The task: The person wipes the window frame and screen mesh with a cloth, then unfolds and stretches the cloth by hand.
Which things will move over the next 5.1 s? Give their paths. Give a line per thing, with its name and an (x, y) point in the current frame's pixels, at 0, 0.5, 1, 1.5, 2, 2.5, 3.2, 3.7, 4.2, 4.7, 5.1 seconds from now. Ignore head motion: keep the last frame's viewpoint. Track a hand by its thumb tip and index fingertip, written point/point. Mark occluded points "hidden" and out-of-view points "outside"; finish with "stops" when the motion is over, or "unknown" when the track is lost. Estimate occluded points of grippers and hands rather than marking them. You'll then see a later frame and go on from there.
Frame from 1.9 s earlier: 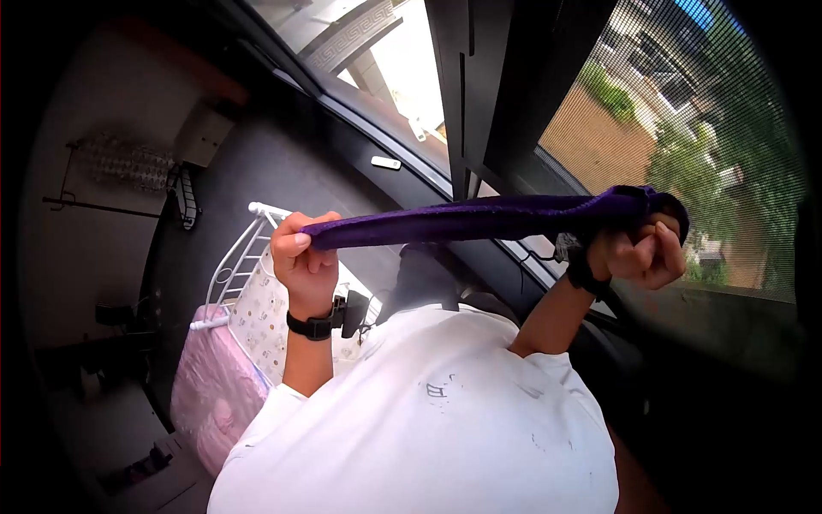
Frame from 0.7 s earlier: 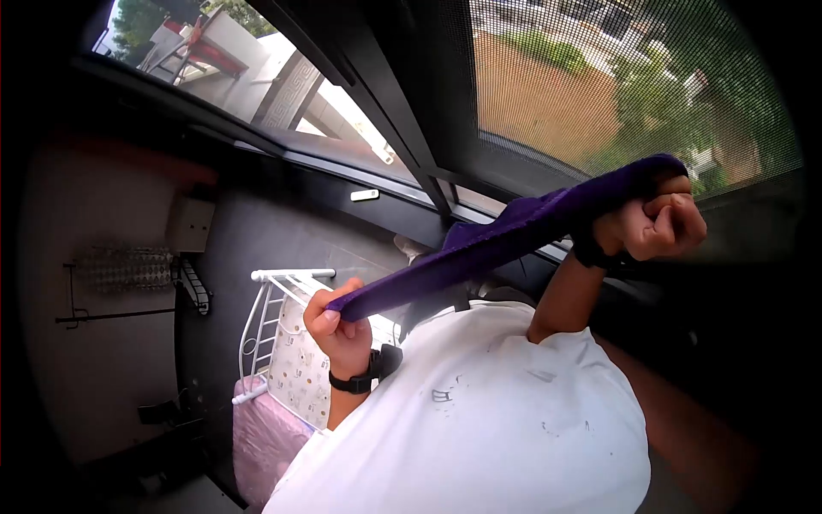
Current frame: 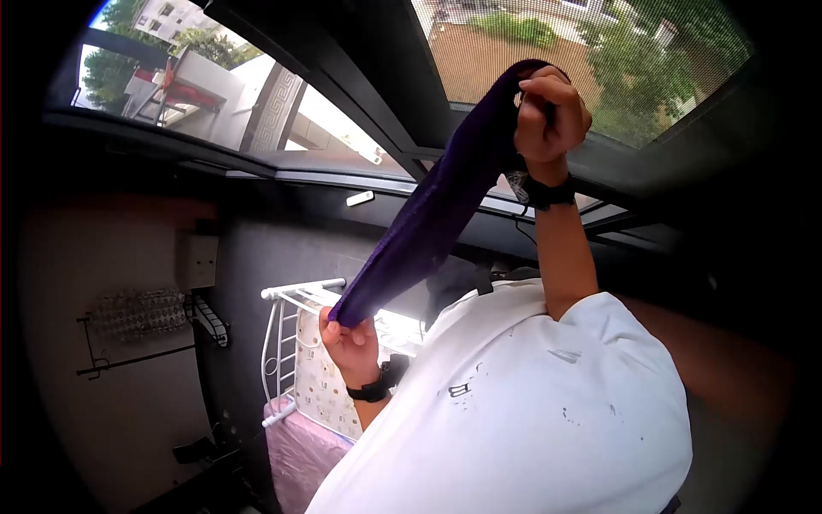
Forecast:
purple cloth: (437, 206) (420, 260) (418, 293) (396, 280) (366, 301) (395, 284) (463, 263) (451, 259) (456, 250) (473, 261) (455, 263)
left hand: (328, 322)/(337, 323) (380, 326)/(386, 327) (391, 282)/(400, 284) (329, 327)/(346, 315) (306, 317)/(317, 306) (294, 324)/(298, 316) (374, 275)/(412, 245) (377, 279)/(396, 267) (366, 271)/(384, 258) (379, 259)/(392, 249) (369, 267)/(374, 265)
right hand: (526, 93)/(526, 84) (452, 179)/(449, 175) (444, 229)/(426, 214) (421, 217)/(395, 202) (409, 289)/(391, 285) (446, 208)/(446, 203) (557, 215)/(512, 223) (521, 198)/(510, 198) (543, 193)/(535, 184) (564, 202)/(562, 216) (541, 205)/(539, 210)

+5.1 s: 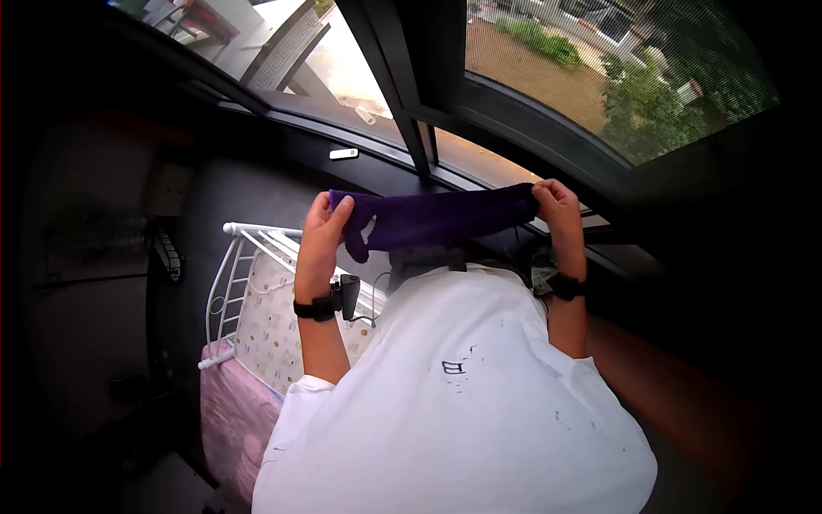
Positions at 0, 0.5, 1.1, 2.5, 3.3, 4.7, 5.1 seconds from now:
purple cloth: (437, 217) (430, 215) (445, 202) (409, 214) (450, 200) (487, 180) (525, 233)
left hand: (347, 198)/(352, 198) (338, 207)/(323, 184) (359, 208)/(333, 169) (339, 223)/(335, 193) (355, 193)/(350, 180) (388, 184)/(386, 143) (345, 191)/(315, 148)
right hand: (536, 184)/(532, 190) (524, 177)/(527, 158) (546, 181)/(553, 162) (486, 198)/(487, 179) (535, 191)/(541, 173) (582, 188)/(587, 152) (662, 251)/(682, 239)

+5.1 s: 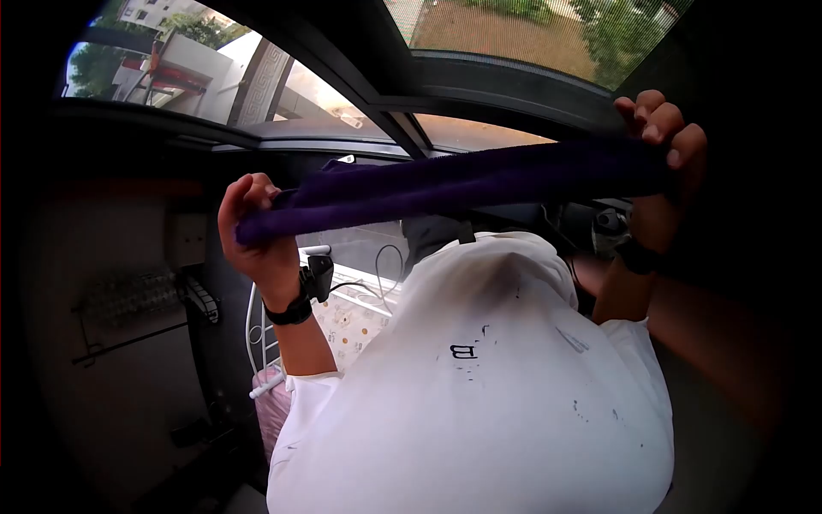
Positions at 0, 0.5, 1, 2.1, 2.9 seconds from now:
purple cloth: (456, 182) (455, 158) (489, 160) (446, 124) (462, 86)
left hand: (297, 196)/(254, 168) (312, 183)/(298, 161) (337, 168)/(340, 152) (285, 175)/(256, 144) (319, 109)/(333, 87)
right hand: (641, 161)/(661, 139) (613, 132)/(627, 108) (636, 178)/(633, 167) (627, 159)/(638, 132) (659, 134)/(636, 85)

